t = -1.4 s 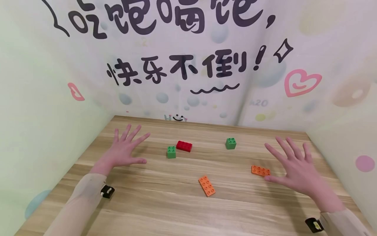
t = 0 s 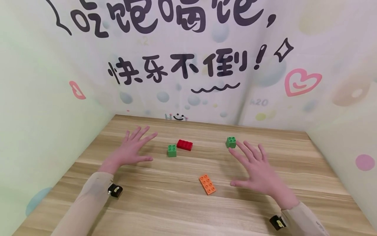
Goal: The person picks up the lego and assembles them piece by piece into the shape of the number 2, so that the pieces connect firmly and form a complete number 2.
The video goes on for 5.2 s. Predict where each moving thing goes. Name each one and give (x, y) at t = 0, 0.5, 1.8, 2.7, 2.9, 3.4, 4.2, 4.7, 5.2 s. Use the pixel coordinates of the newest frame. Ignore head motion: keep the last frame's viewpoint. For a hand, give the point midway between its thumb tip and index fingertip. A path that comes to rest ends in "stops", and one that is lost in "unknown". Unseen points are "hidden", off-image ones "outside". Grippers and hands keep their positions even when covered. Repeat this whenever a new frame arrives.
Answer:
flat orange lego plate: (207, 184) (207, 184) (207, 184) (206, 181) (206, 181) (206, 181) (209, 179) (209, 174) (209, 174)
left hand: (155, 146) (159, 147) (166, 149) unknown
right hand: (229, 166) (218, 171) (205, 186) (208, 182) (208, 182) (208, 181) (211, 180) (212, 175) (213, 175)

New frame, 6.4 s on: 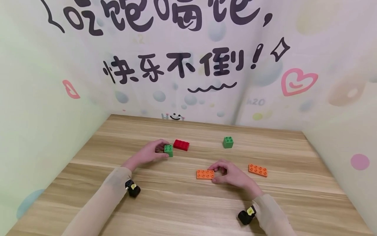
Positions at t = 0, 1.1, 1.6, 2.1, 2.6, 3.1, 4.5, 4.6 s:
green square lego brick: (168, 151) (168, 150) (169, 151) (173, 153) (179, 155) (184, 158) (198, 168) (198, 168)
left hand: (170, 151) (169, 151) (169, 150) (173, 152) (179, 155) (185, 158) (198, 167) (199, 168)

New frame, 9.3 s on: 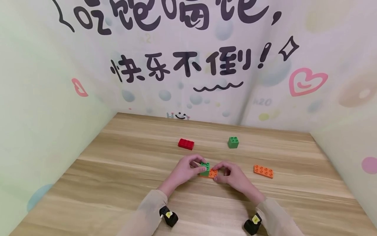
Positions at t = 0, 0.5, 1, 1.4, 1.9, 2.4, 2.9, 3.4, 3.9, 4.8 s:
left hand: (206, 166) (206, 166) (207, 165) (207, 163) (207, 163) (207, 164) (207, 164) (207, 164) (207, 162) (204, 150)

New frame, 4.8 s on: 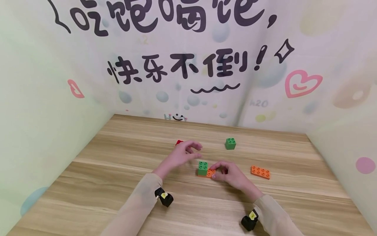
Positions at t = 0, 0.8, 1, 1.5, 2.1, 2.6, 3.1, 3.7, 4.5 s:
red rectangular lego brick: (180, 142) (180, 142) (180, 142) (180, 142) (183, 145) (183, 145) (183, 145) (182, 146) (187, 146)
left hand: (201, 151) (193, 145) (191, 143) (189, 142) (185, 144) (184, 145) (182, 146) (181, 147) (185, 146)

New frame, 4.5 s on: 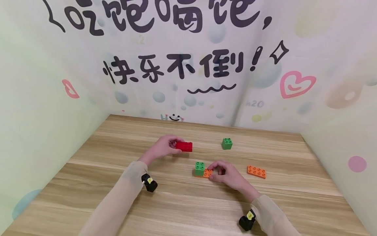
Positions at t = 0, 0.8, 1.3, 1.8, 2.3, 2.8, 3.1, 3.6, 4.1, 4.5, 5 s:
red rectangular lego brick: (184, 146) (190, 148) (194, 149) (198, 151) (202, 154) (204, 157) (204, 159) (205, 163) stops
left hand: (182, 147) (188, 149) (192, 149) (196, 151) (199, 155) (201, 158) (202, 160) stops

